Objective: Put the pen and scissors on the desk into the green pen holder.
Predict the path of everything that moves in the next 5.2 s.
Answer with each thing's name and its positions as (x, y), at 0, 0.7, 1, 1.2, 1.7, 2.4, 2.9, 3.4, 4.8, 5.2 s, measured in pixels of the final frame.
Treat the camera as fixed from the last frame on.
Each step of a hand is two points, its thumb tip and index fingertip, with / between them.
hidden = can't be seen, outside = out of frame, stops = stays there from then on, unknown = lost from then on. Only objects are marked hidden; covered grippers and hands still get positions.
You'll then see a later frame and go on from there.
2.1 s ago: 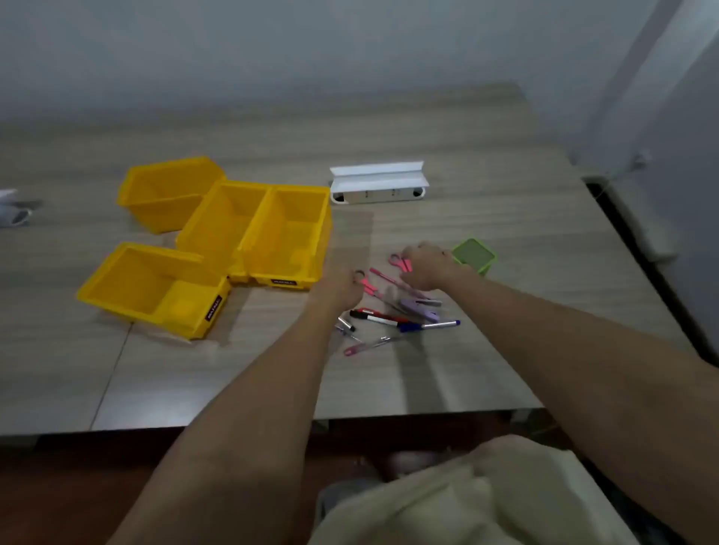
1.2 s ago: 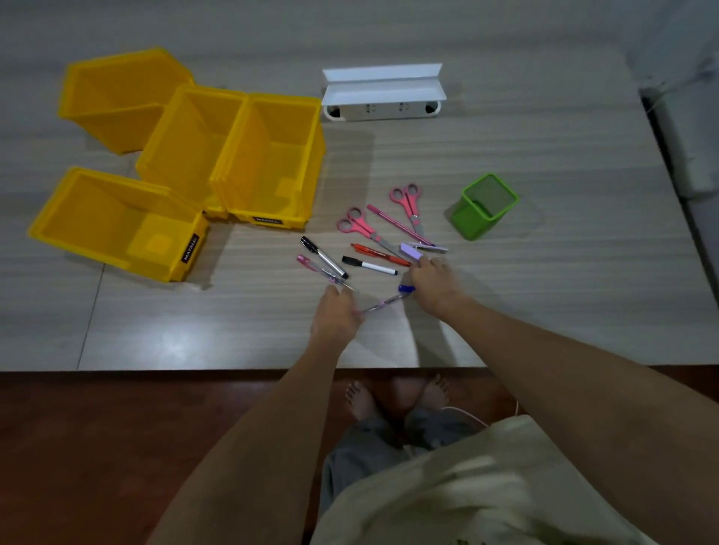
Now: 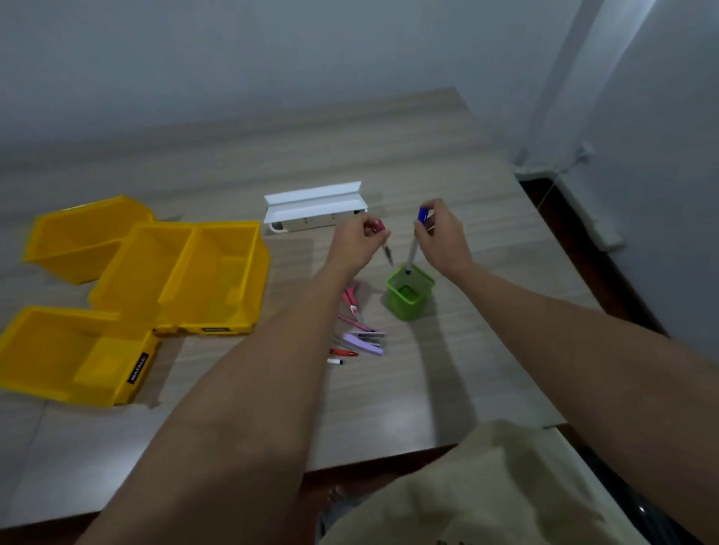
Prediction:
blue-capped pen: (417, 236) (410, 296) stops
clear pen with pink cap: (384, 242) (400, 261) (405, 268) stops
white marker with black cap: (335, 361) (335, 361) (335, 361) (335, 361) (335, 361) (322, 369) (325, 273) (401, 249) (403, 290) (403, 290)
red pen: (343, 353) (343, 353) (343, 353) (343, 353) (343, 353) (328, 365) (348, 267) (425, 243) (419, 276) (419, 276)
left hand: (387, 232)/(380, 233) (402, 254)/(397, 253) (380, 235)/(373, 237) (341, 251)/(336, 255) (295, 335)/(293, 351) (319, 352)/(318, 369) (325, 272)/(323, 276) (402, 249)/(397, 248) (287, 318)/(285, 324) (251, 356)/(257, 377)
right hand: (418, 223)/(423, 211) (416, 252)/(421, 247) (399, 224)/(402, 222) (360, 233)/(362, 233) (326, 313)/(330, 316) (331, 357)/(330, 364) (341, 273)/(351, 264) (425, 247)/(433, 238) (308, 308)/(312, 310) (278, 347)/(278, 354)

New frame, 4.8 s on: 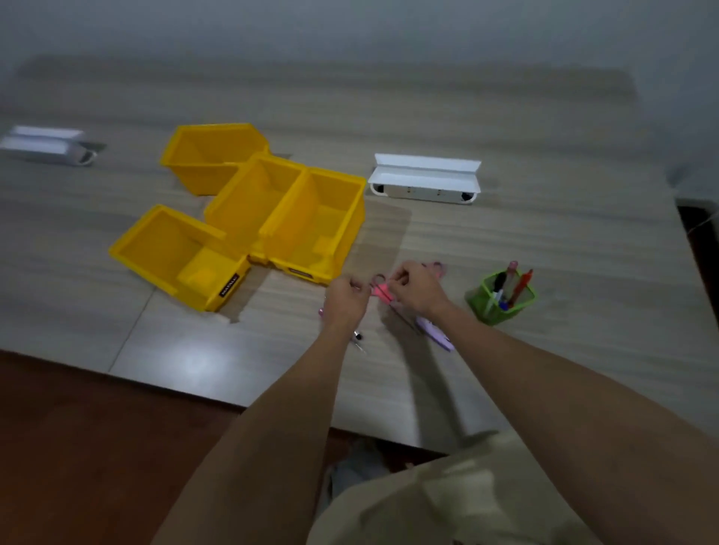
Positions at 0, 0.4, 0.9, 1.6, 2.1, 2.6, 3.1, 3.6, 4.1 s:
clear pen with pink cap: (340, 329) (340, 329) (339, 333) (402, 241) (505, 251) (500, 273) hidden hidden hidden
silver marker with black cap: (356, 334) (356, 334) (340, 318) (415, 245) (543, 249) (520, 296) stops
left hand: (368, 286)/(365, 291) (324, 309)/(323, 330) (345, 319)/(340, 333) (407, 240)/(401, 246) (509, 244)/(499, 245) (495, 267)/(482, 263) (415, 264)/(411, 265) (380, 300)/(367, 305) (372, 282)/(359, 293)
right hand: (392, 283)/(394, 285) (351, 310)/(349, 317) (342, 332)/(351, 330) (416, 247)/(423, 247) (539, 250)/(547, 252) (523, 279)/(540, 270) (454, 268)/(457, 260) (419, 289)/(417, 293) (413, 291)/(411, 293)

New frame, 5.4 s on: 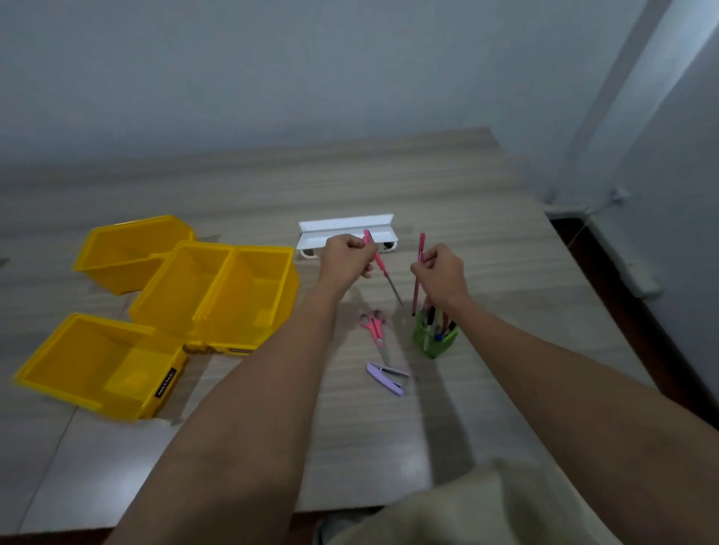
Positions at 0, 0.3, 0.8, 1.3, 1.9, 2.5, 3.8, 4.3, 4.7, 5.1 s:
pink pencil: (418, 273) (455, 279) (456, 305) (465, 317) stops
pink scissors: (380, 263) (416, 279) (426, 297) (432, 305) stops
pink scissors: (375, 331) (375, 331) (375, 331) (375, 331) (375, 331) (371, 334) (371, 304) (418, 229) (466, 254) (481, 253)
lilac stapler: (386, 379) (386, 379) (386, 379) (386, 379) (386, 379) (389, 379) (347, 354) (400, 268) (438, 295) (435, 302)
left hand: (374, 242)/(370, 253) (411, 271)/(411, 277) (429, 303)/(421, 307) (385, 299)/(384, 304) (367, 373)/(363, 366) (374, 380)/(370, 365) (338, 351)/(331, 347) (392, 253)/(382, 250) (436, 284)/(426, 278) (432, 287)/(423, 282)
right hand: (417, 267)/(423, 262) (451, 280)/(458, 274) (448, 308)/(460, 305) (424, 294)/(430, 284) (375, 330)/(380, 325) (374, 315)/(371, 312) (376, 286)/(374, 292) (434, 204)/(434, 216) (486, 227)/(486, 236) (504, 230)/(505, 236)

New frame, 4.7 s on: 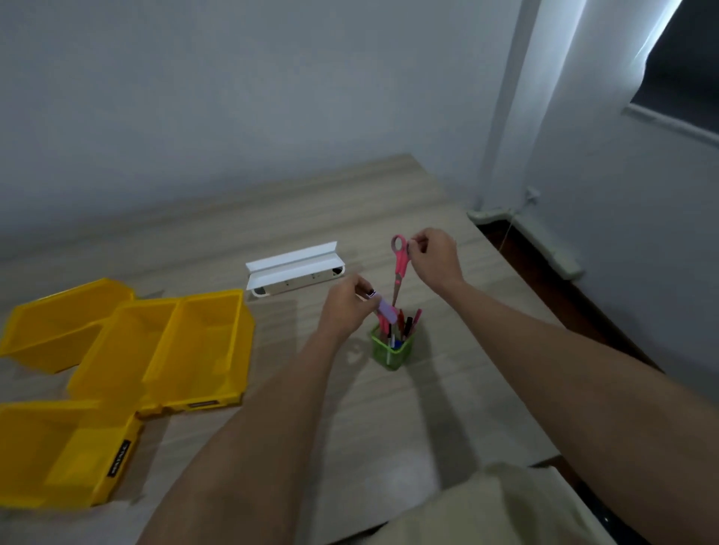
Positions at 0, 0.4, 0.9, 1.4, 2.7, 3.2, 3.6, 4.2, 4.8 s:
pink scissors: (401, 265) (412, 262) (411, 287) (405, 307) (481, 223) stops
lilac stapler: (383, 307) (381, 313) (382, 330) (383, 338) (468, 235) stops
green pen holder: (391, 347) (391, 347) (391, 347) (391, 347) (395, 343) (439, 293) (467, 262) (477, 247) (472, 251)
left hand: (378, 297)/(370, 293) (375, 301)/(367, 298) (380, 317)/(375, 315) (383, 326)/(375, 322) (393, 350)/(389, 330) (444, 294)/(436, 283) (482, 264)/(477, 249) (491, 246)/(485, 230) (461, 278)/(446, 275)
right hand: (411, 239)/(413, 247) (426, 239)/(428, 244) (425, 268)/(427, 271) (420, 296)/(420, 296) (406, 352)/(408, 344) (455, 290)/(452, 287) (487, 261)/(483, 258) (497, 242)/(491, 240) (478, 272)/(476, 274)

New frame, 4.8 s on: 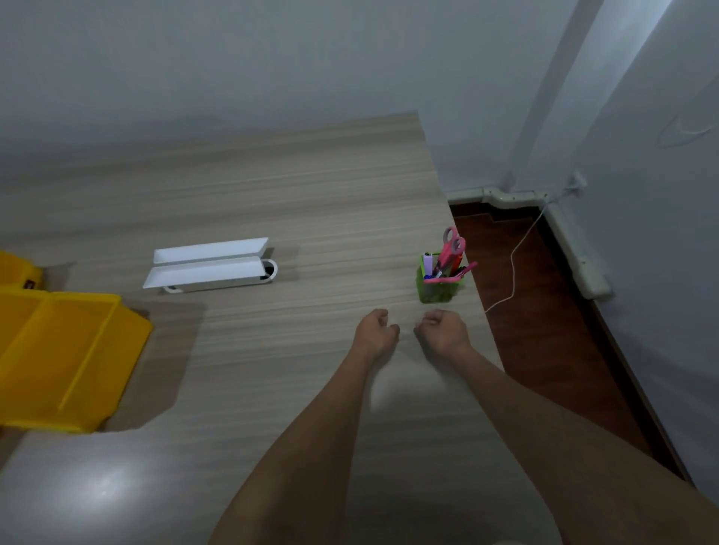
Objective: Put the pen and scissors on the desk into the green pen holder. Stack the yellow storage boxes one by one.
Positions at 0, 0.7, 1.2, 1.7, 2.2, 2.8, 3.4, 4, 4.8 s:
yellow storage box: (65, 362) (65, 362) (71, 363) (72, 373) (144, 355) (180, 350) (163, 384) stops
yellow storage box: (16, 320) (16, 320) (16, 320) (16, 320) (16, 320) (16, 320) (16, 320) (29, 349) (54, 306)
left hand: (395, 328)/(385, 314) (113, 375)/(129, 364) outside outside (72, 382)/(93, 372) (115, 379)/(133, 360) outside outside outside
right hand: (421, 324)/(422, 322) (186, 382)/(181, 395) (53, 396)/(41, 422) (80, 393)/(73, 401) (178, 372)/(162, 383) (223, 356)/(229, 360) (30, 347)/(33, 360) outside (30, 316)/(52, 316)

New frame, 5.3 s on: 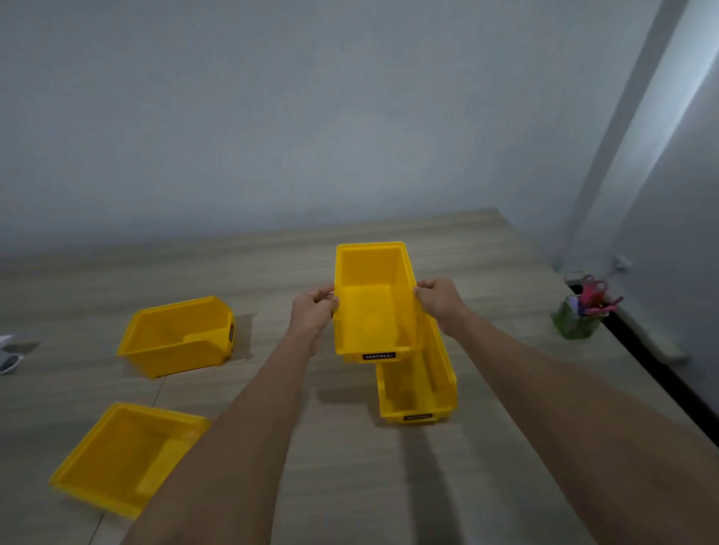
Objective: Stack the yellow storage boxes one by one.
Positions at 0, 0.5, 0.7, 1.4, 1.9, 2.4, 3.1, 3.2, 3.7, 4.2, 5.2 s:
yellow storage box: (375, 301) (412, 314) (413, 321) (415, 326) stops
yellow storage box: (128, 458) (128, 458) (128, 458) (128, 458) (128, 458) (128, 458) (128, 458) (128, 458) (128, 458) (128, 458) (168, 465)
left hand: (335, 304)/(336, 292) (374, 318)/(370, 306) (377, 325)/(371, 315) (380, 333)/(374, 320) (379, 333)/(374, 321) (377, 332)/(373, 321) (378, 328)/(368, 322) (371, 328)/(367, 327) (307, 406)/(312, 399) (107, 475)/(118, 476) (115, 482)/(112, 464)
right hand: (418, 295)/(416, 298) (456, 309)/(454, 310) (458, 314)/(456, 316) (458, 320)/(457, 321) (457, 322)/(457, 324) (457, 319)/(456, 323) (456, 309)/(452, 317) (464, 311)/(454, 325) (416, 421)/(412, 429) (228, 425)/(226, 441) (209, 431)/(194, 441)

